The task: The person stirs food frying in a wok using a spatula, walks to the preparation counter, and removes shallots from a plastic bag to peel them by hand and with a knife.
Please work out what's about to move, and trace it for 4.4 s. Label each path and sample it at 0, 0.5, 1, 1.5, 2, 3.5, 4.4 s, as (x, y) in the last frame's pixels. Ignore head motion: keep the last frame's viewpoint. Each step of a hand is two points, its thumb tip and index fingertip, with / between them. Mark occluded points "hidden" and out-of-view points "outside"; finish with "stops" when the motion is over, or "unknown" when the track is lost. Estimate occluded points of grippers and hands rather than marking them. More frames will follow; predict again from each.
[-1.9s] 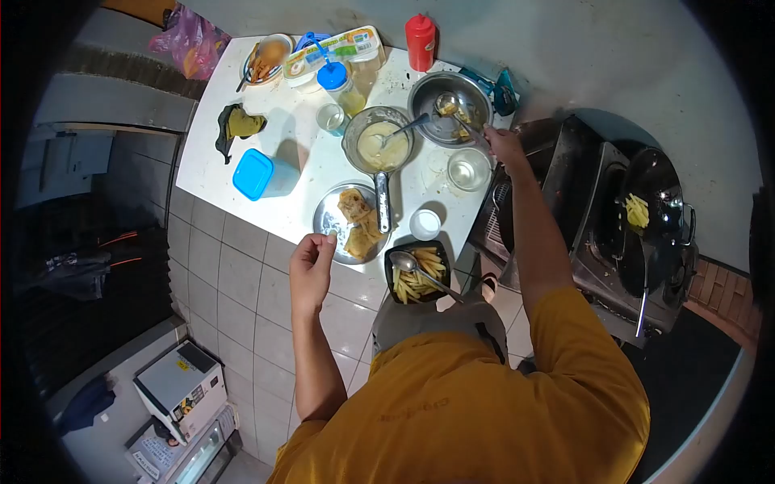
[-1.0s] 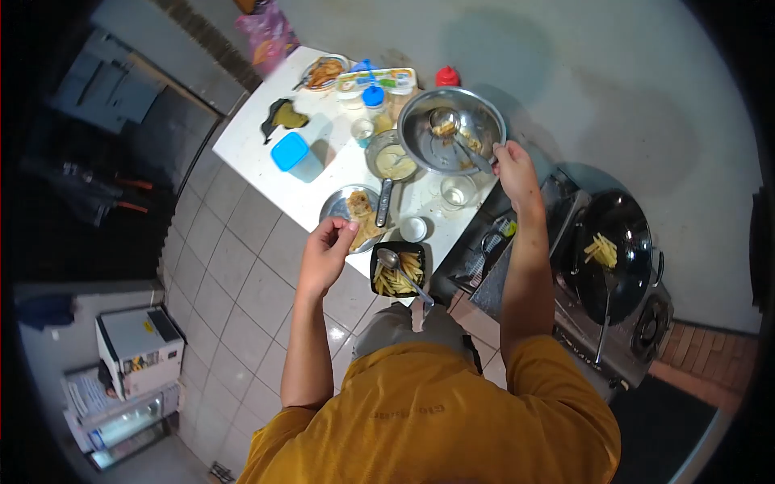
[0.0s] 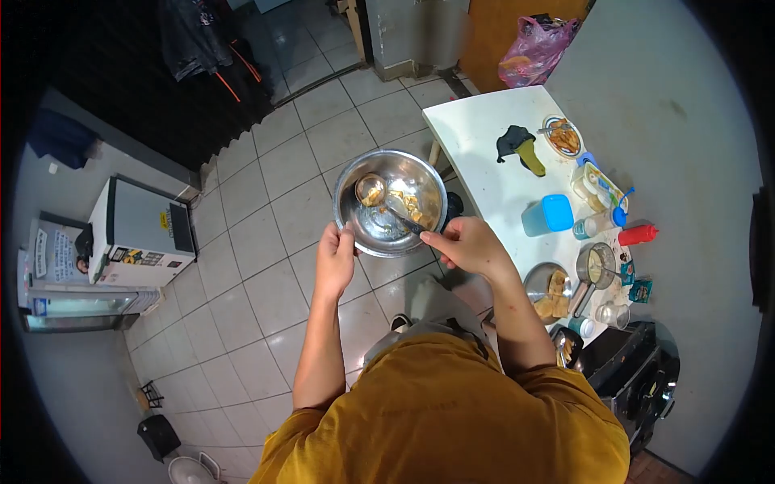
stainless steel mixing bowl: (390, 203) (381, 65) (405, 10) outside outside (546, 10) (547, 13)
metal ladle: (387, 204) (380, 64) (420, 6) outside outside (544, 26) (552, 23)
yellowish-brown food scraps: (408, 206) (393, 76) (408, 16) outside outside (539, 17) hidden
left hand: (350, 223)/(357, 234) (351, 73)/(353, 83) (383, 8)/(376, 13) outside outside (538, 7)/(533, 3) (543, 6)/(538, 5)
right hand: (426, 237)/(446, 253) (405, 65)/(414, 69) (437, 13)/(434, 4) outside (508, 1)/outside (533, 28)/(541, 25) (533, 27)/(541, 22)

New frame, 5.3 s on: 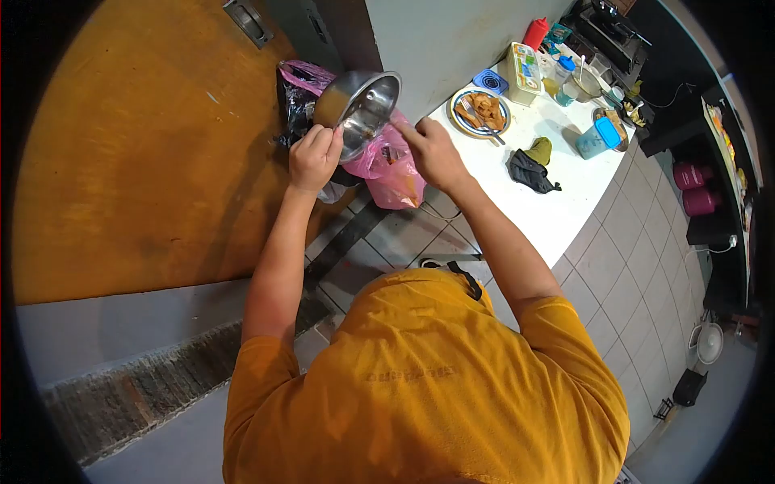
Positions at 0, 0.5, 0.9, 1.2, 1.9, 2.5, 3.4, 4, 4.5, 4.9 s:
stainless steel mixing bowl: (358, 113) (355, 113) (364, 114) (359, 110) (352, 108) (360, 109) (350, 113) (316, 98) (277, 61) (260, 58)
metal ladle: (373, 109) (379, 123) (383, 103) (372, 105) (376, 126) (376, 111) (388, 138) (378, 72) (310, 28) outside
left hand: (340, 128)/(328, 142) (344, 130)/(331, 144) (328, 116)/(325, 131) (320, 115)/(319, 132) (313, 113)/(312, 128) (337, 117)/(329, 130) (344, 138)/(331, 154) (266, 104)/(275, 121) (229, 75)/(239, 84) (215, 76)/(227, 85)
right hand: (411, 143)/(395, 125) (429, 154)/(414, 136) (414, 135)/(400, 112) (416, 136)/(403, 113) (424, 152)/(404, 132) (422, 141)/(408, 124) (435, 167)/(418, 146) (435, 117)/(432, 112) (373, 51)/(370, 49) (360, 36)/(358, 34)

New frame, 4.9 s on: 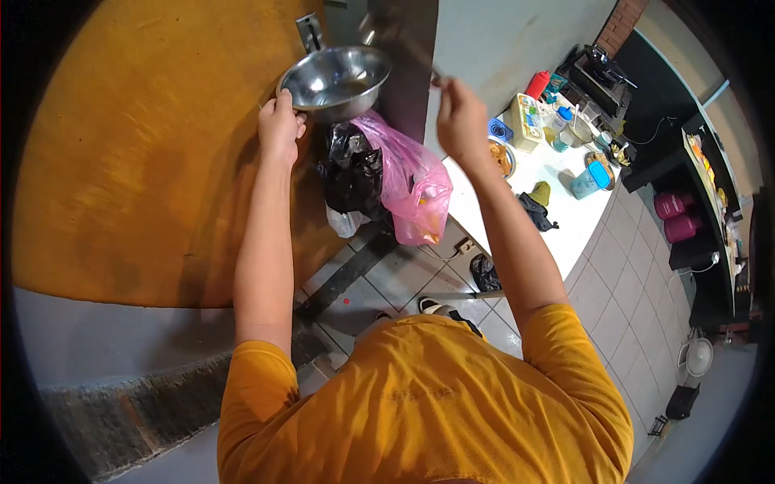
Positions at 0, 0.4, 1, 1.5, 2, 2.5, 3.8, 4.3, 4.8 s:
stainless steel mixing bowl: (334, 82) (335, 65) (357, 71) (621, 243) (662, 254) (673, 204) (580, 79) (561, 86) (546, 99)
metal ladle: (395, 36) (407, 27) (453, 52) (643, 258) (663, 263) (675, 211) (581, 79) (563, 88) (544, 93)
left hand: (286, 88)/(296, 101) (290, 71)/(300, 82) (309, 71)/(315, 83) (600, 226)/(596, 237) (651, 237)/(649, 246) (663, 192)/(663, 198) (582, 91)/(582, 92) (565, 94)/(559, 92) (545, 101)/(541, 97)
right hand: (443, 86)/(438, 83) (438, 73)/(438, 77) (493, 111)/(487, 114) (656, 286)/(650, 283) (674, 279)/(671, 279) (686, 220)/(686, 221) (641, 114)/(638, 113) (631, 106)/(627, 105) (635, 107)/(631, 107)

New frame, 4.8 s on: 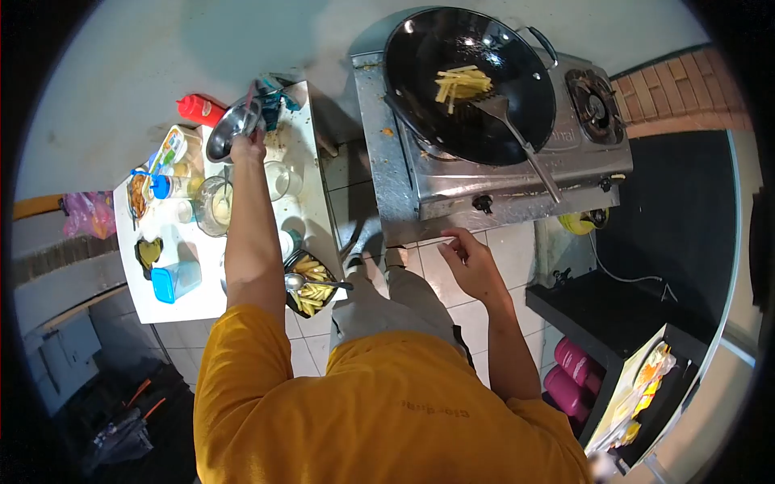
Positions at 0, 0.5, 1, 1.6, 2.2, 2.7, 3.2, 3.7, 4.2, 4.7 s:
metal ladle: (247, 115) (243, 123) (242, 131) stops
slotted metal spatula: (510, 126) (510, 126) (515, 132) (504, 84) (498, 57) (506, 66) (501, 75) (522, 59) (508, 59) (518, 64)
bunch of pale yellow potato strips: (463, 85) (463, 85) (463, 85) (457, 80) (459, 85) (464, 93) (467, 100) (473, 89) (468, 101) (468, 102)
left hand: (240, 129)/(243, 121) (237, 128)/(246, 121) (265, 111)/(282, 122) (395, 112)/(395, 122) (410, 124)/(404, 132) (409, 124)/(405, 134) (403, 127)/(403, 138) (397, 129)/(399, 141) (401, 130)/(403, 141) (389, 135)/(398, 137)
right hand: (443, 248)/(445, 236) (493, 258)/(490, 255) (545, 201)/(571, 185) (543, 98)/(544, 87) (545, 51)/(543, 51) (551, 71)/(546, 72) (561, 75)/(554, 77) (569, 71)/(564, 71) (572, 77)/(567, 75) (564, 72)/(560, 72)

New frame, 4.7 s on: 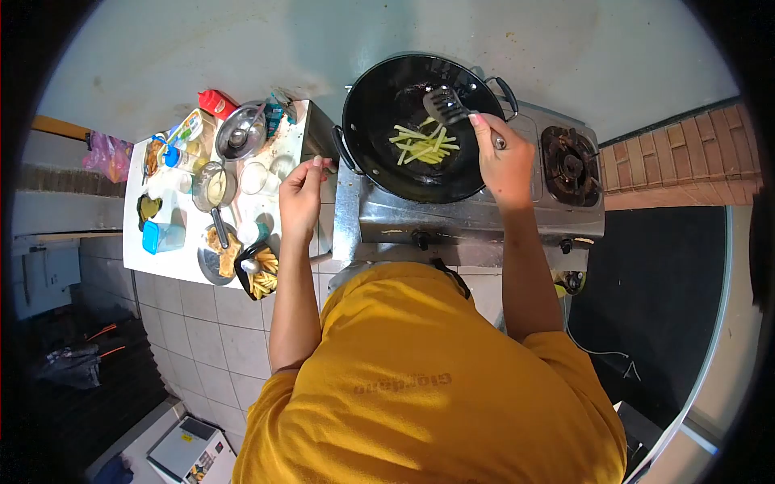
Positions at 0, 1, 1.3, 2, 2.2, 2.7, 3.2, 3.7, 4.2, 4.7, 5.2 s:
slotted metal spatula: (457, 111) (437, 128) (470, 102) (438, 108) (440, 113) (431, 117) (428, 118) (435, 120) (414, 162) (374, 228) (406, 204)
left hand: (319, 160)/(331, 163) (325, 162)/(328, 167) (328, 154)/(331, 165) (320, 157)/(330, 167) (322, 160)/(329, 172) (311, 161)/(320, 170) (313, 163)/(312, 164) (316, 230)/(301, 201) (250, 249)/(265, 254) (226, 284)/(237, 291) (262, 285)/(258, 281)
right hand: (475, 116)/(479, 118) (444, 153)/(455, 144) (482, 125)/(490, 119) (464, 127)/(467, 121) (457, 127)/(462, 123) (459, 124)/(462, 122) (469, 124)/(471, 123) (478, 148)/(476, 142) (447, 209)/(446, 194) (392, 283)/(397, 266) (426, 268)/(434, 249)

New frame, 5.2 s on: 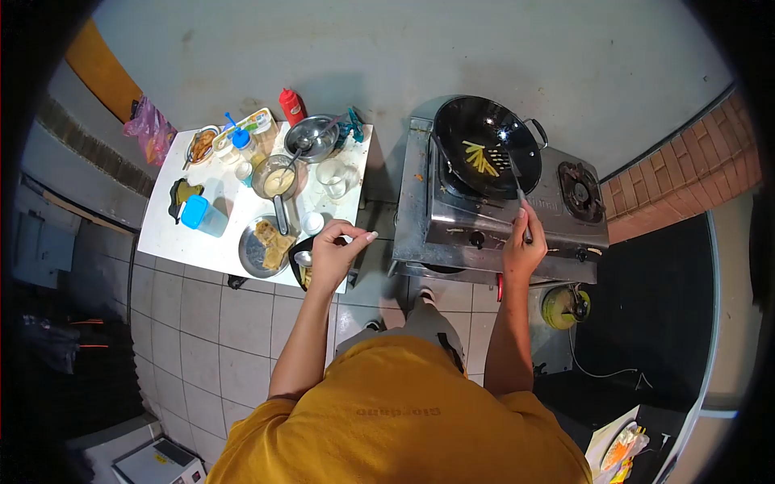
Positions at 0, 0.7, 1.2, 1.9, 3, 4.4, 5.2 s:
slotted metal spatula: (511, 169) (541, 137) (523, 119) (511, 123) (522, 128) (502, 127) (532, 136)
bunch of pale yellow potato strips: (481, 159) (481, 159) (488, 157) (493, 153) stops
left hand: (370, 237)/(364, 235) (447, 167)/(447, 166) (434, 145)/(437, 150) (436, 134)/(429, 132) (434, 132)/(435, 143) (432, 135)/(435, 144) (426, 137)/(428, 145)
right hand: (524, 212)/(526, 203) (556, 156)/(555, 154) (540, 135)/(537, 134) (527, 127)/(526, 128) (570, 139)/(556, 141) (524, 132)/(520, 135) (545, 137)/(543, 141)

